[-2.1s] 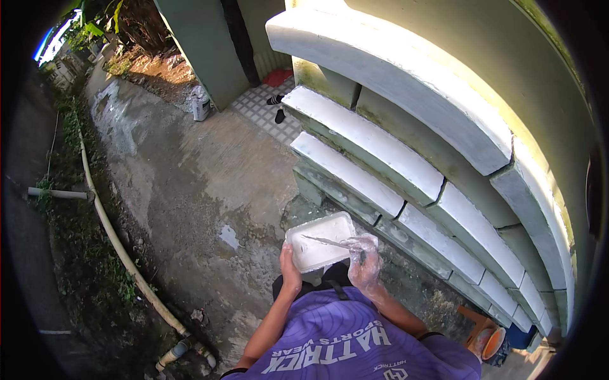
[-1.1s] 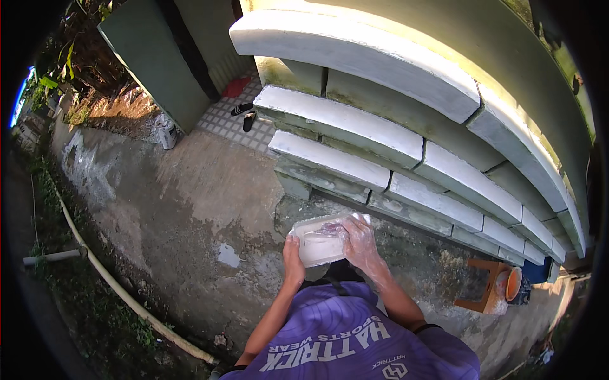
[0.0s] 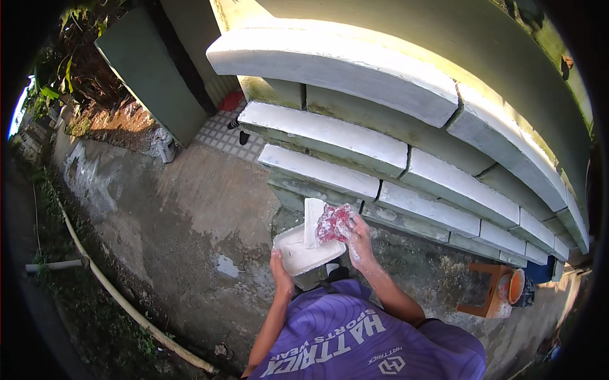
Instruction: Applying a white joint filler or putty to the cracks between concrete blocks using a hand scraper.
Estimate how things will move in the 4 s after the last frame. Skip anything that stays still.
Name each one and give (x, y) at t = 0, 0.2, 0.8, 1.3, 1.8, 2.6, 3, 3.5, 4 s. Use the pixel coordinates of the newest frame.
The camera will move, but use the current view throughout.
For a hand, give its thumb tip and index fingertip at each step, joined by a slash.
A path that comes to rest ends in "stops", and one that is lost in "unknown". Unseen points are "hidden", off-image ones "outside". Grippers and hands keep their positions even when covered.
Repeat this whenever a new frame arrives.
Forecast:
white plastic putty tray: (308, 250) (299, 250) (281, 270) (282, 272) (279, 275) stops
red hand scraper: (326, 223) (334, 218) (366, 180) (342, 187) (369, 187) (350, 187) (343, 195) (356, 201) (336, 192)
left hand: (273, 254)/(273, 248) (267, 259)/(271, 251) (253, 284)/(259, 275) (256, 287)/(262, 277) (254, 291)/(258, 281) (252, 296)/(257, 286) unknown
right hand: (338, 224)/(338, 213) (345, 225)/(342, 216) (366, 198)/(366, 183) (329, 193)/(333, 182) (361, 195)/(361, 183) (341, 198)/(340, 186) (340, 204)/(336, 193) (350, 212)/(350, 199) (332, 202)/(329, 190)

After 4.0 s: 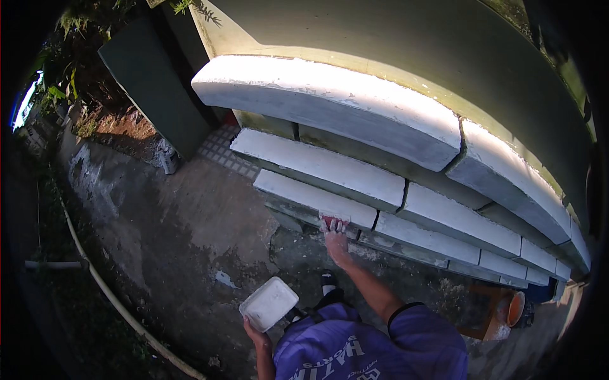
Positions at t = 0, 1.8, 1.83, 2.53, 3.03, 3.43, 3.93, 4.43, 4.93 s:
white plastic putty tray: (269, 304) (265, 304) (266, 304) (264, 278) (233, 260) (237, 253) (228, 264) (236, 258) (268, 265)
red hand scraper: (333, 220) (370, 215) (370, 216) (330, 201) (283, 198) (340, 217) (256, 192) (345, 220) (359, 225)
left hand: (243, 319)/(249, 309) (239, 320)/(246, 310) (240, 319)/(247, 309) (237, 289)/(249, 281) (205, 262)/(217, 258) (209, 255)/(220, 251) (201, 266)/(212, 262) (209, 262)/(220, 257) (239, 268)/(250, 262)
right hand: (328, 231)/(326, 218) (360, 223)/(363, 213) (359, 224)/(362, 214) (320, 211)/(321, 210) (288, 211)/(287, 196) (327, 221)/(333, 209) (252, 197)/(252, 191) (345, 234)/(346, 222) (353, 237)/(353, 225)

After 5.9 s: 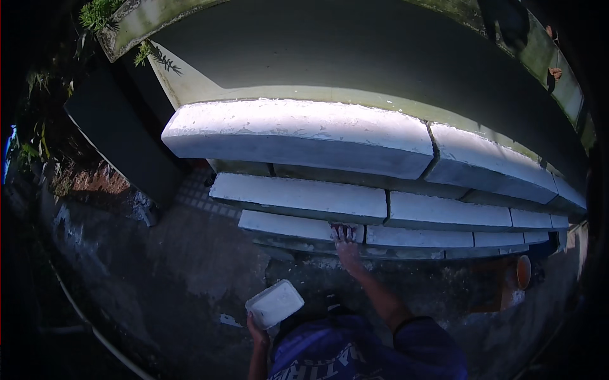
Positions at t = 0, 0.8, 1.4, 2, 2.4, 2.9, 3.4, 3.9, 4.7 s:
white plastic putty tray: (275, 304) (263, 298) (267, 295) (267, 296) (267, 297) (309, 289) (326, 291) (333, 307) (350, 320)
red hand scraper: (344, 232) (355, 235) (348, 232) (331, 232) (314, 261) (368, 254) (341, 280) (341, 305) (361, 316)
left hand: (248, 313)/(257, 305) (237, 307)/(246, 299) (239, 303)/(249, 296) unknown
right hand: (339, 245)/(335, 232) (350, 250)/(346, 236) (341, 244)/(337, 230) (325, 247)/(320, 234) (318, 274)/(313, 263) (379, 251)/(380, 242) (353, 273)/(347, 267) (354, 300)/(350, 293) (372, 314)/(369, 307)

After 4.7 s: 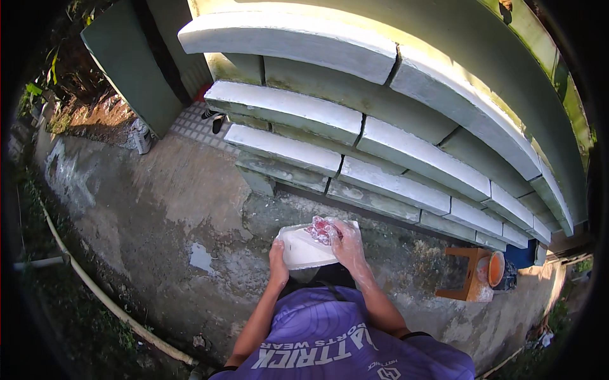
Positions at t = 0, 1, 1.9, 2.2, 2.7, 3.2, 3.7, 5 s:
white plastic putty tray: (311, 245) (336, 220) (290, 240) (281, 246) (284, 258) (286, 256) (283, 258) (291, 255)
red hand scraper: (321, 231) (340, 209) (352, 211) (372, 194) (356, 169) (350, 177) (357, 180) (359, 171)
left hand: (278, 245)/(279, 238) (306, 222)/(307, 218) (260, 246)/(265, 240) (252, 253)/(258, 246) (259, 270)/(264, 262) (260, 269)/(265, 262) (256, 270)/(261, 263) (265, 265)/(270, 258)
right hand: (332, 231)/(330, 223) (347, 201)/(341, 196) (359, 220)/(357, 215) (376, 204)/(377, 197) (356, 179)/(353, 168) (346, 190)/(342, 179) (352, 191)/(348, 180) (354, 181)/(350, 170)

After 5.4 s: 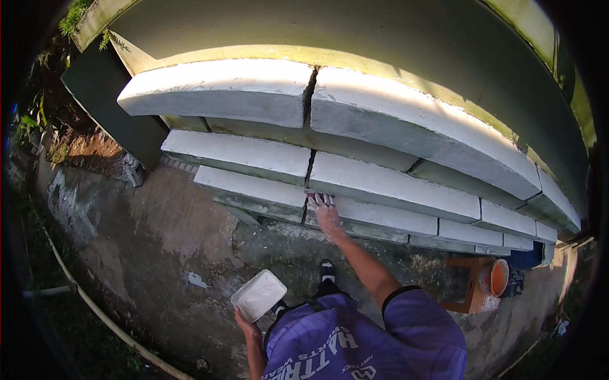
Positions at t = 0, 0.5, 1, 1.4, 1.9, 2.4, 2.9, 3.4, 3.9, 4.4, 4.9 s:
red hand scraper: (320, 198) (324, 201) (340, 203) (330, 208) (324, 202) (322, 200) (345, 205) (346, 208) (346, 208) (337, 205) (326, 200)
right hand: (315, 212)/(311, 200) (319, 213)/(316, 204) (334, 215)/(329, 205) (324, 221)/(318, 209) (317, 217)/(312, 205) (316, 212)/(311, 200) (337, 218)/(334, 205) (338, 221)/(335, 208) (340, 222)/(337, 209) (331, 215)/(327, 203) (320, 214)/(316, 202)

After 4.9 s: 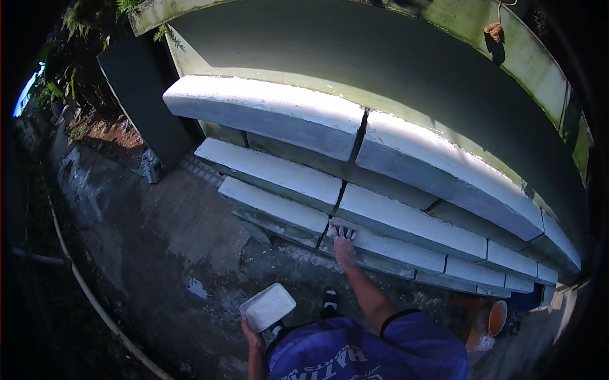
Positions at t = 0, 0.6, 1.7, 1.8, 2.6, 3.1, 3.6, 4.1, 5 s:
white plastic putty tray: (267, 307) (268, 307) hidden hidden (279, 306) (287, 301) (292, 301) (293, 289) (288, 287)
red hand scraper: (343, 229) (338, 237) (347, 251) (348, 247) (358, 238) (343, 234) (345, 234) (344, 253) (294, 269)
right hand: (335, 241)/(333, 230) (334, 249)/(330, 239) (346, 257)/(343, 246) (345, 256)/(342, 246) (352, 246)/(349, 237) (339, 242)/(333, 231) (342, 245)/(337, 232) (352, 259)/(356, 251) (369, 264)/(385, 251)

